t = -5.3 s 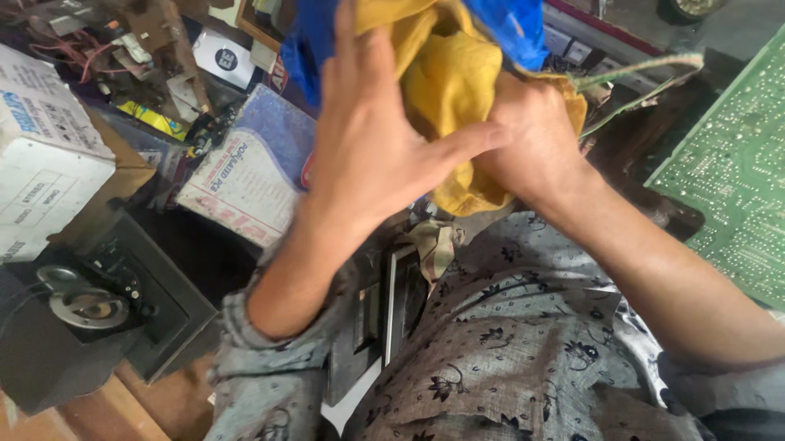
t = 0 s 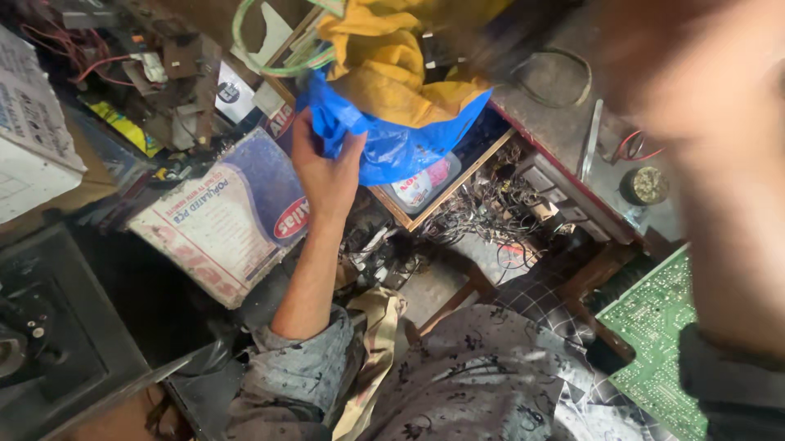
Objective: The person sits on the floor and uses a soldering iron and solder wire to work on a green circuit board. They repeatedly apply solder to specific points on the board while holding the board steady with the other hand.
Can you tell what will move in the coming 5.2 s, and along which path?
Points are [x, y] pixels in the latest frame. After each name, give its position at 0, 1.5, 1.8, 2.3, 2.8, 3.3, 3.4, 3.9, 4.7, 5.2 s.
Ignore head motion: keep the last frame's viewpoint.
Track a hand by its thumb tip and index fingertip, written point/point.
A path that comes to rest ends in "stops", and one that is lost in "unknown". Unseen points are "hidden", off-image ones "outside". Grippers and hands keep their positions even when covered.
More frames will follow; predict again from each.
large green circuit board: [662, 337] [662, 337] [662, 337] [662, 337] [662, 337] [662, 337] [662, 337] [662, 337] outside outside
right hand: [577, 46]/[552, 7] [623, 183]/[628, 145] unknown

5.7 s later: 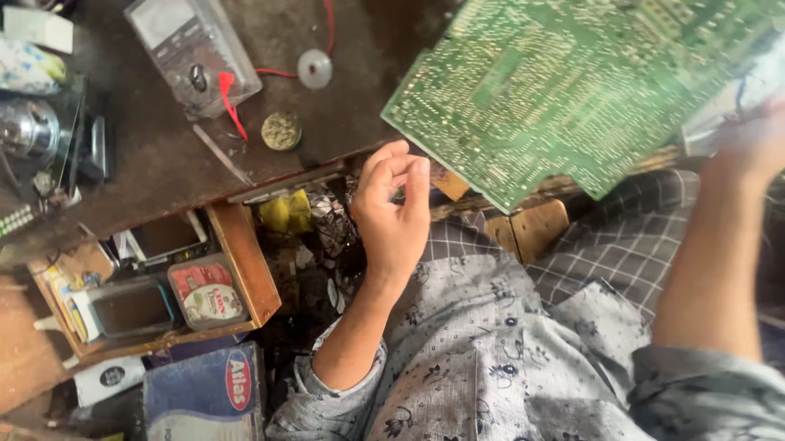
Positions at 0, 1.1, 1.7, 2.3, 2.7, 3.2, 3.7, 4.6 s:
large green circuit board: [577, 86] [547, 118] stops
yellow-handled soldering iron: hidden hidden [756, 245] [694, 201] [678, 181] [723, 188] [728, 182] [726, 200]
thin piece of solder wire: hidden [383, 105] [482, 170] [532, 224] [530, 216] [573, 228] [582, 253] hidden
left hand: [421, 163]/[417, 159] [380, 140]/[391, 133] [511, 187]/[511, 183] [565, 245]/[553, 217] [547, 232]/[530, 197] [554, 235]/[548, 206] [572, 272]/[564, 282] [598, 285]/[584, 255]
right hand: [726, 18]/[721, 25] [507, 116]/[491, 118] [680, 231]/[718, 221] [591, 237]/[634, 212] [590, 248]/[632, 207] [607, 230]/[652, 209] [596, 249]/[650, 221] [596, 263]/[653, 242]

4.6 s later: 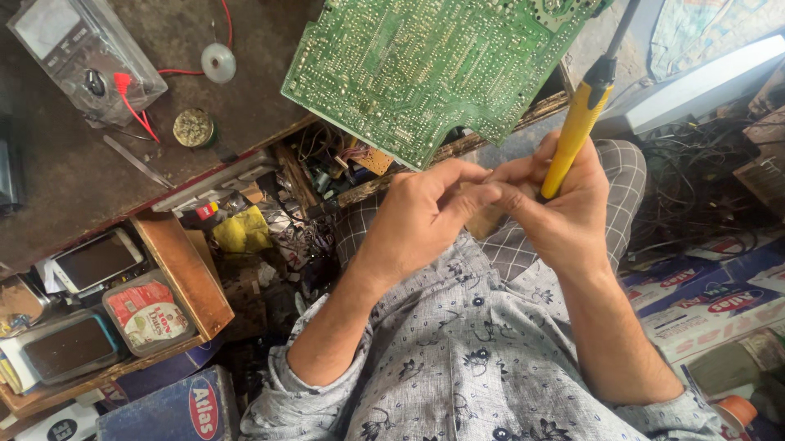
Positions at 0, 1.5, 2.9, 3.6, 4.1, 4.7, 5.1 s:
large green circuit board: [435, 64] [423, 31] [394, 55] [394, 55] [477, 36] [477, 29] [478, 29]
yellow-handled soldering iron: [589, 98] outside [268, 150] [421, 126] [611, 136] [550, 132] [539, 127]
left hand: [495, 196]/[487, 177] [299, 103]/[295, 95] [127, 242]/[131, 242] [253, 195]/[244, 230] [394, 149]/[393, 148] stops
right hand: [499, 184]/[542, 153] [602, 16]/[616, 3] [310, 186]/[312, 151] [450, 167]/[444, 149] [622, 173]/[646, 148] [571, 163]/[586, 141] [562, 158]/[575, 130]

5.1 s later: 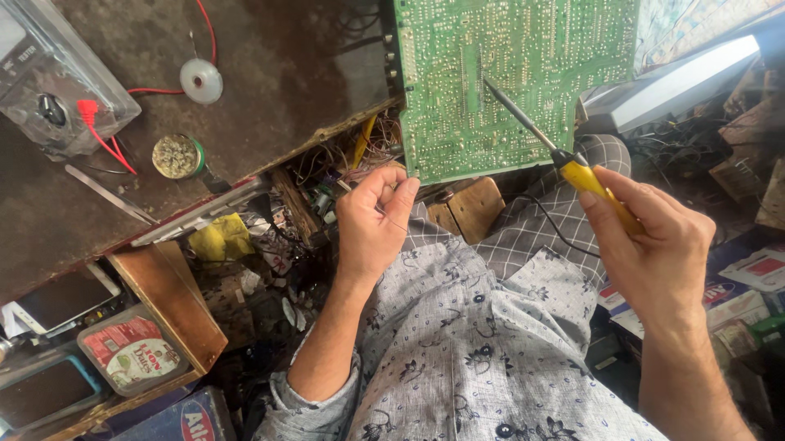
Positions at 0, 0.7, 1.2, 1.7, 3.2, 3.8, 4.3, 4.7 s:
large green circuit board: [513, 67] [510, 71] [507, 76] [501, 81] [509, 75] stops
yellow-handled soldering iron: [565, 162] [563, 163] [576, 159] [692, 144] [654, 155] [638, 139] [647, 121] [629, 126]
thin piece of solder wire: hidden hidden hidden hidden [545, 223] [475, 108] [477, 87] [478, 107]
left hand: [412, 181]/[409, 180] [412, 182]/[412, 181] [410, 183]/[408, 186] [417, 192]/[417, 195] [536, 233]/[536, 219] [461, 113]/[455, 113] [466, 98]/[459, 98] [463, 114]/[459, 114]
right hand: [589, 194]/[603, 166] [585, 194]/[594, 167] [607, 189]/[620, 164] [657, 191]/[673, 170] [571, 215]/[612, 182] [624, 162]/[660, 135] [674, 161]/[703, 144] [662, 168]/[681, 149]

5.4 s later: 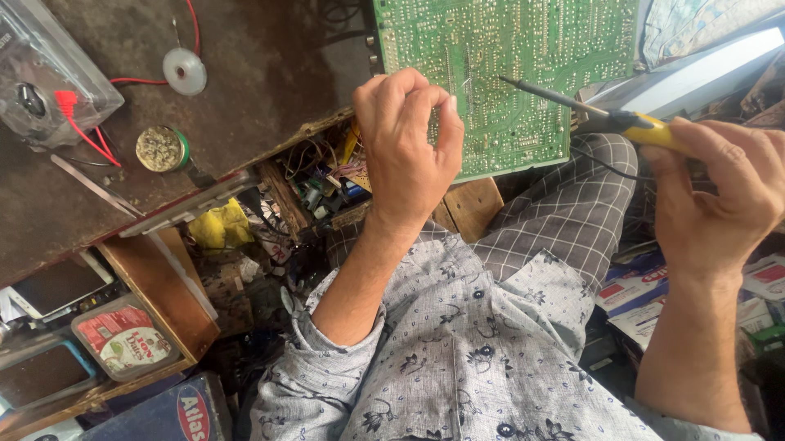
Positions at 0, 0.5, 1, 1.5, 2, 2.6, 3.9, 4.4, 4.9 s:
yellow-handled soldering iron: [623, 123] [621, 116] [626, 129] [603, 135] [600, 134] [595, 130] [588, 130] stops
thin piece of solder wire: [462, 88] [461, 103] [459, 107] [462, 103] [461, 101] stops
left hand: [453, 101]/[443, 100] [449, 110]/[443, 114] [449, 120]/[443, 122] [449, 114]/[443, 117] [451, 113]/[445, 113] stops
right hand: [655, 162]/[672, 142] [650, 148]/[662, 126] [660, 168]/[671, 144] [644, 177]/[653, 151] [644, 175]/[654, 149] [641, 172]/[650, 146] [633, 171]/[641, 145] stops

